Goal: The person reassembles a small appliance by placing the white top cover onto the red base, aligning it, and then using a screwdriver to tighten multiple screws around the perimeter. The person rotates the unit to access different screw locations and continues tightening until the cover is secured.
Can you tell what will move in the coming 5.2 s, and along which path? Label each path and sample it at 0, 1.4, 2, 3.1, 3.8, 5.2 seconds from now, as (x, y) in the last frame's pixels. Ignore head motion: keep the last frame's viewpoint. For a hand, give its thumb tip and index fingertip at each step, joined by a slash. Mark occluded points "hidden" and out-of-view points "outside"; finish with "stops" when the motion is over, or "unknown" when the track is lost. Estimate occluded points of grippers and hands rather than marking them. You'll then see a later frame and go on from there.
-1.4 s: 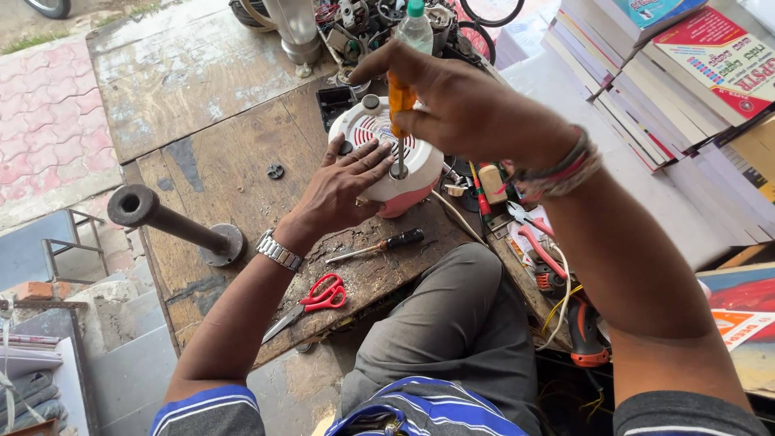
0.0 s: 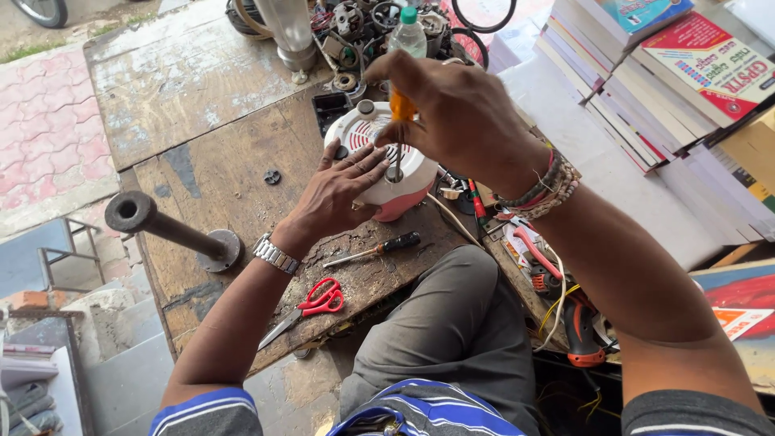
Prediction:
orange-handled screwdriver: (401, 111) (402, 112) (392, 112) (402, 116) (399, 113) (481, 109)
left hand: (377, 212)/(388, 163) (379, 212)/(388, 162) (377, 211)/(388, 161) (378, 211)/(387, 160) (379, 210)/(388, 160) (405, 191)/(400, 172)
right hand: (383, 133)/(377, 69) (385, 137)/(374, 79) (376, 114)/(354, 58) (375, 130)/(372, 71) (377, 130)/(374, 70) (465, 123)/(488, 74)

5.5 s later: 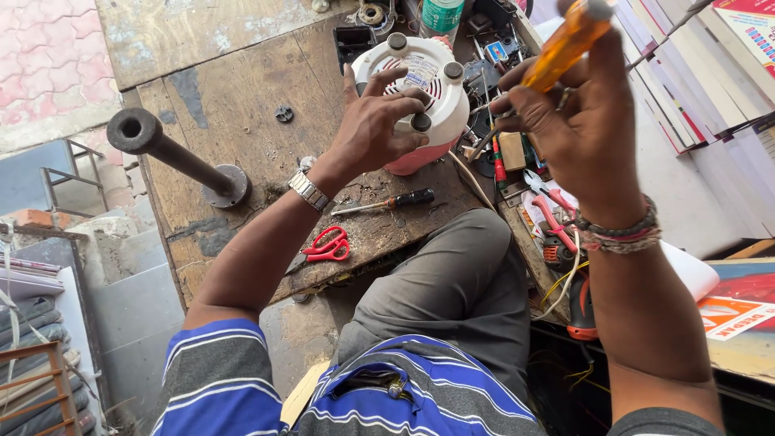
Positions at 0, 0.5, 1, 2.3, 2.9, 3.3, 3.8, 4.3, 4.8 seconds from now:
white and red appliance body: (412, 103) (416, 92) (426, 107) (420, 113) (422, 120) (426, 128) (425, 125) (424, 126) (425, 118)
orange-handled screwdriver: (545, 69) (547, 61) (556, 70) (449, 74) (427, 54) (423, 54) (418, 54) (425, 58) (427, 54)
left hand: (427, 143)/(424, 120) (463, 131)/(446, 104) (416, 150)/(424, 127) (412, 129)/(419, 125) (397, 142)/(420, 123) (406, 166)/(420, 128) stops
right hand: (519, 88)/(564, 4) (523, 80)/(588, 17) (536, 89)/(659, 14) (427, 89)/(486, 9) (410, 71)/outside (407, 68)/(388, 5) (395, 75)/(382, 1) (400, 69)/outside (401, 78)/outside

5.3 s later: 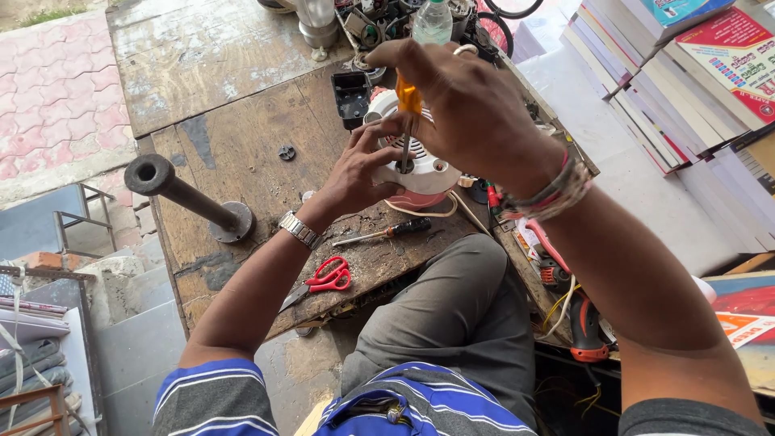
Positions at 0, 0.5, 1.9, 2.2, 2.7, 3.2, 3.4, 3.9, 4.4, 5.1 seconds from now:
orange-handled screwdriver: (409, 103) (406, 102) (407, 100) (408, 102) (410, 102) (407, 98) (411, 100) (402, 105) (407, 119) (405, 117)
right hand: (391, 116)/(385, 49) (383, 130)/(367, 80) (395, 116)/(365, 61) (391, 124)/(366, 73) (392, 120)/(388, 52) (394, 121)/(369, 67) (386, 118)/(380, 57) (387, 113)/(372, 63) (385, 71)/(360, 79) (378, 58)/(369, 79)

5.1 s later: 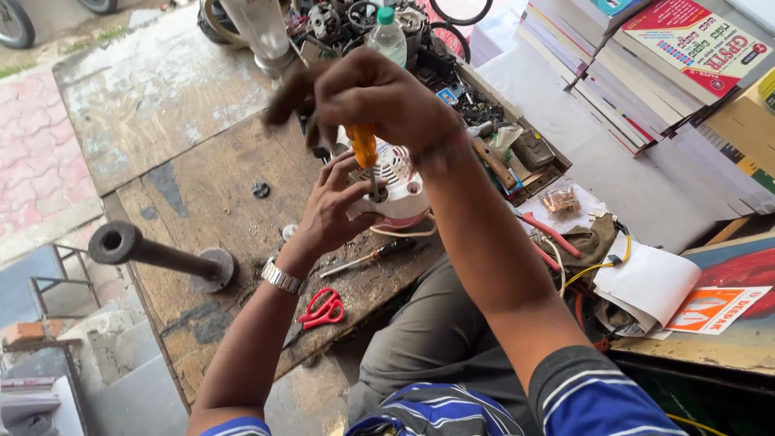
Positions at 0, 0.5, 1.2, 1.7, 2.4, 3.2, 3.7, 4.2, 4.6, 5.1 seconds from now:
white and red appliance body: (392, 179) (394, 194) (395, 178) (417, 157) (418, 157) (395, 184) (421, 171) (401, 195) (381, 165) (368, 162)
orange-handled screwdriver: (364, 149) (360, 154) (370, 154) hidden hidden (368, 156) (365, 144) (361, 133) (388, 106) (480, 94)
left hand: (381, 222)/(384, 184) (378, 221)/(382, 189) (380, 225)/(382, 188) (377, 221)/(380, 185) (374, 220)/(382, 190) (378, 220)/(381, 185) (373, 222)/(379, 195) (379, 215)/(380, 185) (355, 196)/(367, 171) (373, 188)/(374, 168)
right hand: (327, 95)/(322, 117) (325, 101)/(315, 113) (327, 109)/(313, 138) (324, 94)/(318, 116) (324, 89)/(317, 110) (325, 99)/(326, 131) (345, 106)/(336, 116) (330, 147)/(333, 85) (352, 117)/(386, 39) (478, 109)/(536, 25)

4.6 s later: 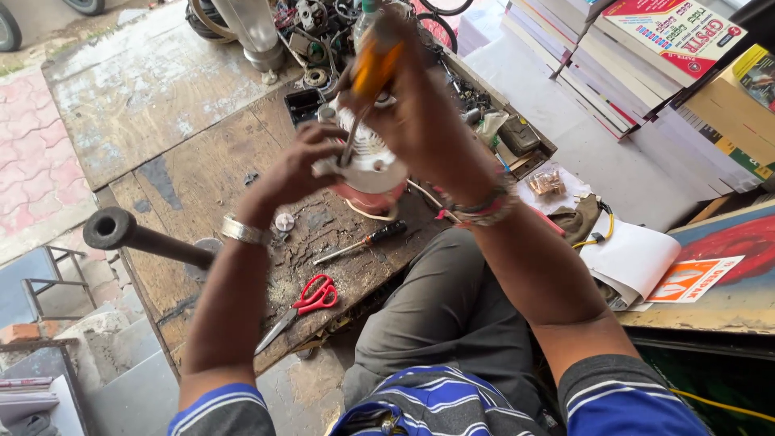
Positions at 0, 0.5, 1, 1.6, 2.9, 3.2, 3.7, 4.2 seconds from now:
white and red appliance body: (369, 151) (356, 149) (354, 151) (354, 153) (360, 163) (355, 160) stops
orange-handled screwdriver: (369, 85) (457, 70) (426, 87) (372, 115) (350, 130) (350, 131) (358, 126) (356, 116)
left hand: (345, 183)/(356, 157) (362, 174)/(363, 154) (370, 173)/(367, 167) (368, 172)/(364, 170) (374, 191)/(362, 167) stops
right hand: (335, 97)/(365, 17) (457, 86)/outside (407, 96)/(449, 25) (352, 130)/(357, 78) (320, 65)/(344, 111) (321, 59)/(343, 109) (334, 34)/(341, 87) (320, 51)/(324, 90)

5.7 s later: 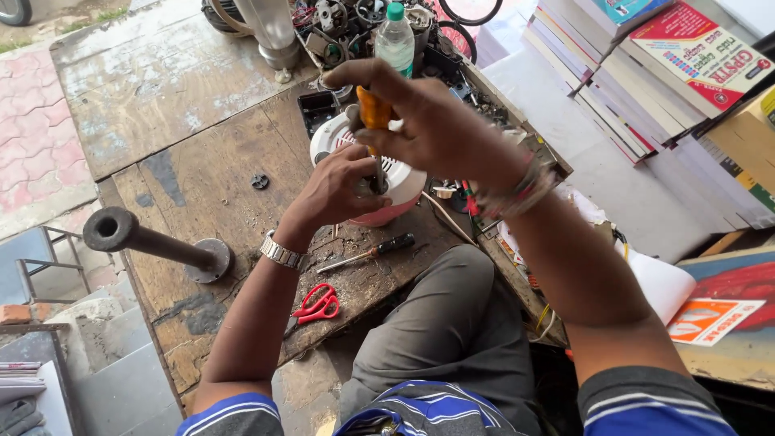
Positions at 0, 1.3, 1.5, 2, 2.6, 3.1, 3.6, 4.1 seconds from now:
white and red appliance body: (371, 167) (371, 167) (370, 166) (370, 167) (370, 168) (355, 165) (368, 163) (349, 163)
orange-handled screwdriver: (375, 120) (379, 125) (375, 129) (369, 126) (371, 127) (355, 123) (416, 147) (452, 160)
left hand: (388, 204)/(372, 182) (385, 205)/(373, 185) (387, 200)/(377, 177) (386, 201)/(374, 179) (385, 201)/(373, 179) (382, 200)/(382, 165) (381, 199)/(369, 178) (328, 190)/(334, 176)
right hand: (355, 139)/(341, 74) (362, 144)/(340, 91) (358, 148)/(342, 93) (358, 146)/(331, 96) (358, 140)/(330, 91) (357, 127)/(334, 77) unknown

